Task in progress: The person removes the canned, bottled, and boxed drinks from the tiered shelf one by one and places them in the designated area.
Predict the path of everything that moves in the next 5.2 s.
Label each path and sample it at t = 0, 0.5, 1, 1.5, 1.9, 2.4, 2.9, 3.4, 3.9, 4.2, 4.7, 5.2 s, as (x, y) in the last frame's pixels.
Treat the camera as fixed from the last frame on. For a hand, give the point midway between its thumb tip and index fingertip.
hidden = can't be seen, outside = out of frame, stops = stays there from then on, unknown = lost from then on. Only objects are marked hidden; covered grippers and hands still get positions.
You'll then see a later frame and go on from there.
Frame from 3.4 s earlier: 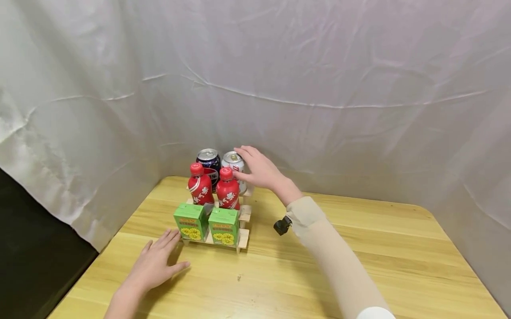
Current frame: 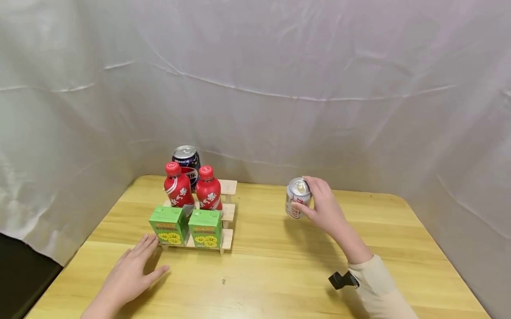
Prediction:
silver Coca-Cola can: (297, 198) (331, 205) (350, 205) (361, 207) (365, 210) stops
right hand: (299, 191) (332, 198) (352, 200) (365, 200) (369, 202) (371, 202) (372, 199) (373, 199) (365, 195) (353, 195) (328, 202) (300, 203)

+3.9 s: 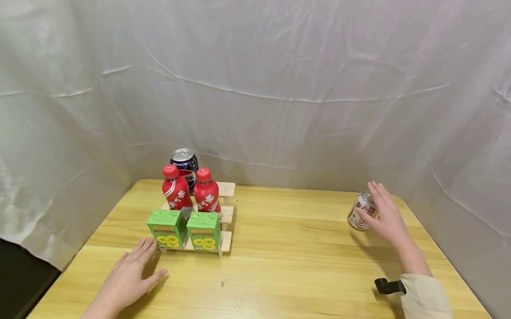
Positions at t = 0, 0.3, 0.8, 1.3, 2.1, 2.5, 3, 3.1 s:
right hand: (363, 195) (351, 195) (326, 203) (298, 204) (267, 186) (251, 172) (231, 157) (229, 154)

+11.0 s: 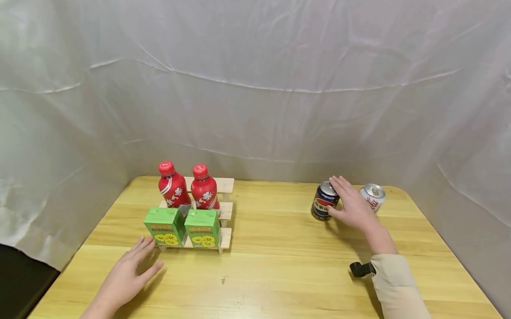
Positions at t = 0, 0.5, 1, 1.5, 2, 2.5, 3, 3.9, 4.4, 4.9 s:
red drink bottle: (204, 189) (204, 189) (204, 189) (204, 189) (204, 189) (204, 189) (205, 189) (205, 191) (211, 192) (229, 194)
right hand: (330, 193) (315, 185) (273, 196) (239, 198) (221, 189) (210, 187) (205, 187) (204, 188) (208, 190) (228, 191)

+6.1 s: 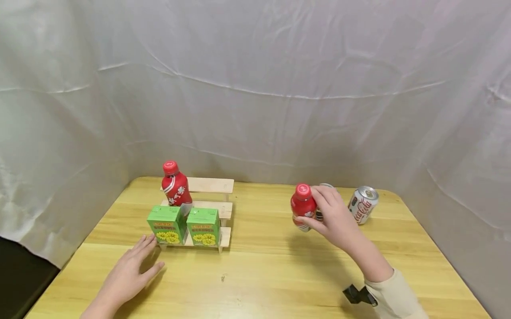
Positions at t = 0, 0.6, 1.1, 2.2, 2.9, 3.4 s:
red drink bottle: (303, 207) (338, 217) (356, 223) (369, 226) (375, 226) (375, 226)
right hand: (302, 206) (338, 216) (355, 222) (370, 224) (380, 223) (383, 221)

